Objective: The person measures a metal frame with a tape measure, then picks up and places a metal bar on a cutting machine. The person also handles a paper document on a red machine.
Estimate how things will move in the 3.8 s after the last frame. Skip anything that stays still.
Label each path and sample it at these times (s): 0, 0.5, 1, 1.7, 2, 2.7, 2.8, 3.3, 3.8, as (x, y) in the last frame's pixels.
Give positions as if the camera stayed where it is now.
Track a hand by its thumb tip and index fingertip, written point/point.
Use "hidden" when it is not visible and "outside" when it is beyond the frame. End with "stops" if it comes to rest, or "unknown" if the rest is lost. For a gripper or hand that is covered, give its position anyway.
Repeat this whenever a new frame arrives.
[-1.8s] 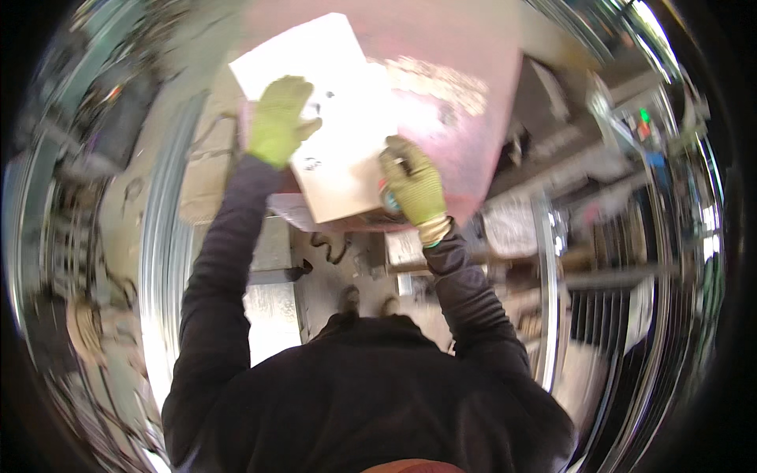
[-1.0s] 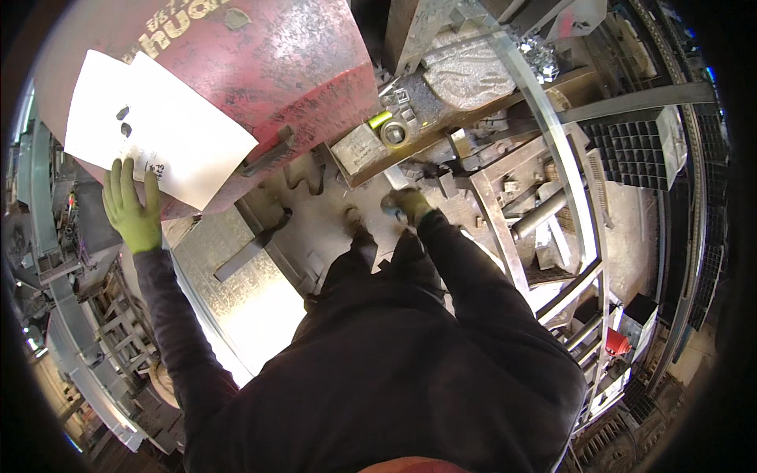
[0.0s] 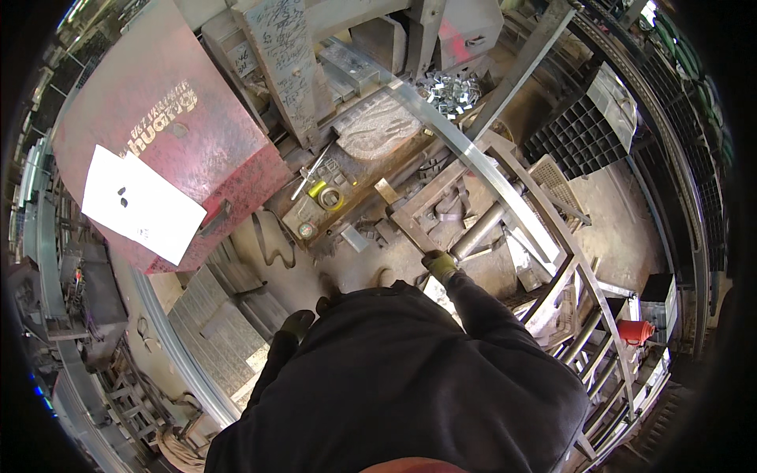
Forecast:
left hand: (312, 316)/(311, 316) (316, 329)/(317, 331) (320, 317)/(321, 321) (328, 325)/(330, 329) (324, 318)/(327, 322) (323, 322)/(325, 327) (323, 322)/(325, 327) (329, 316)/(329, 322) (341, 311)/(341, 311)
right hand: (423, 260)/(424, 262) (427, 263)/(428, 263) (516, 82)/(521, 77) outside outside outside outside outside outside

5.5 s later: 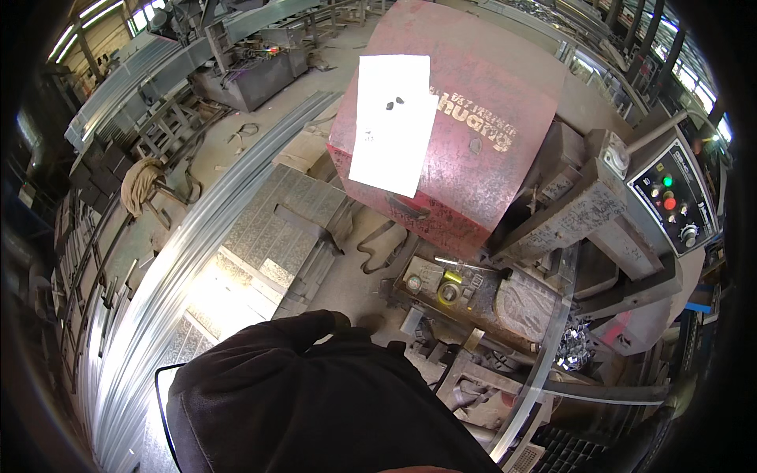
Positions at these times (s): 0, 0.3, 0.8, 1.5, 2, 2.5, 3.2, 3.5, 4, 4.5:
left hand: (351, 336)/(345, 335) (349, 337)/(345, 334) (351, 338)/(345, 336) (350, 336)/(344, 336) (349, 339)/(344, 335) (349, 339)/(344, 335) (340, 339)/(334, 335) (334, 335)/(328, 331) stops

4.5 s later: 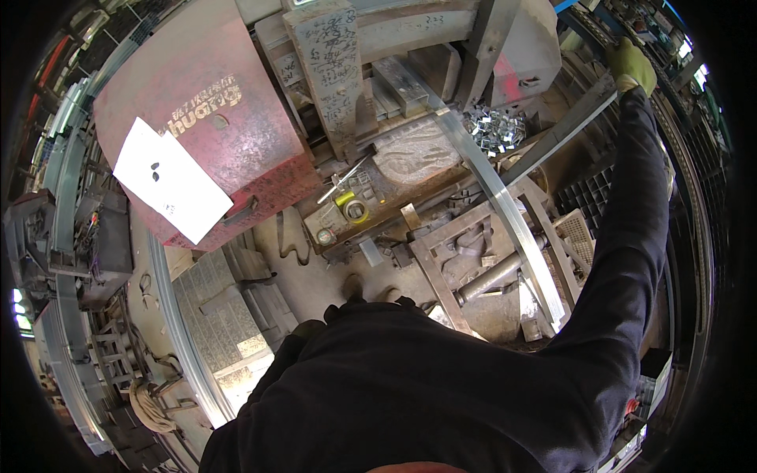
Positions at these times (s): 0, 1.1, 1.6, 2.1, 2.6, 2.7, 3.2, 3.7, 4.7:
left hand: (328, 335)/(326, 335) (330, 334)/(326, 335) (330, 331)/(328, 333) (335, 325)/(328, 332) (334, 329)/(331, 331) (337, 327)/(335, 328) (341, 315)/(339, 320) stops

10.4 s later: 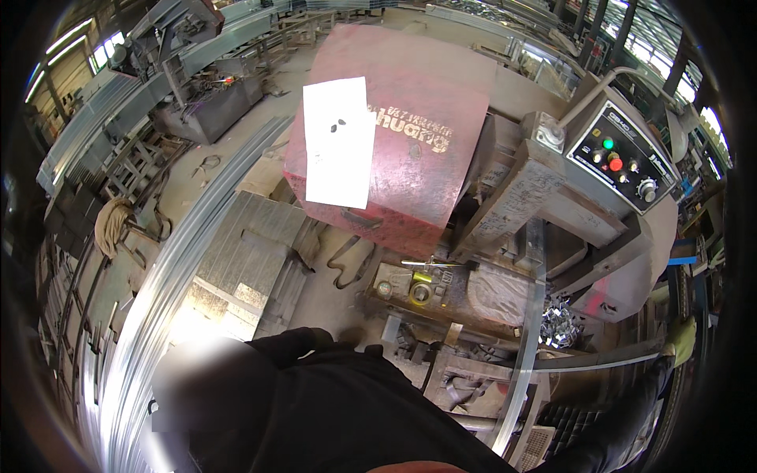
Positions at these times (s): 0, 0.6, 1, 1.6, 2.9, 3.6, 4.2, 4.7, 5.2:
left hand: (334, 353)/(327, 350) (340, 348)/(330, 350) (341, 348)/(330, 349) (340, 350)/(331, 350) (338, 349)/(330, 349) (337, 349)/(329, 350) (331, 352)/(325, 352) (319, 350)/(315, 349) (317, 350)/(315, 348)

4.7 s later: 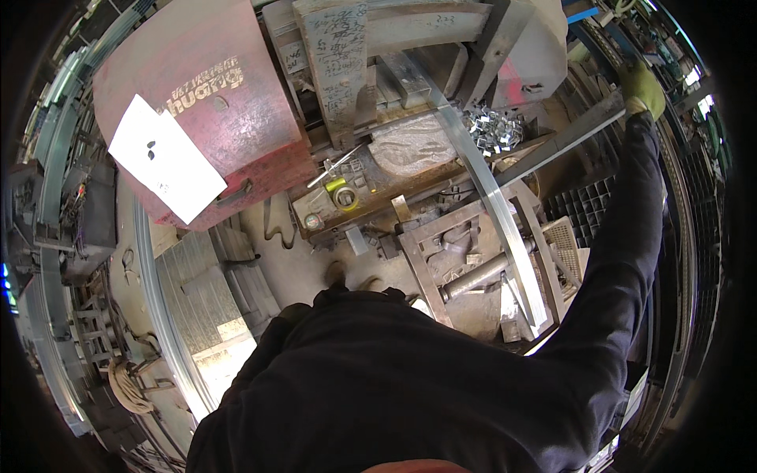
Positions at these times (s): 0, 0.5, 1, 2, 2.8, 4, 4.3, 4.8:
left hand: (315, 317)/(313, 317) (314, 318)/(312, 317) (312, 310)/(311, 308) (260, 171)/(260, 162) outside outside stops
right hand: (624, 65)/(634, 67) (625, 64)/(633, 65) (621, 65)/(633, 66) outside outside outside stops

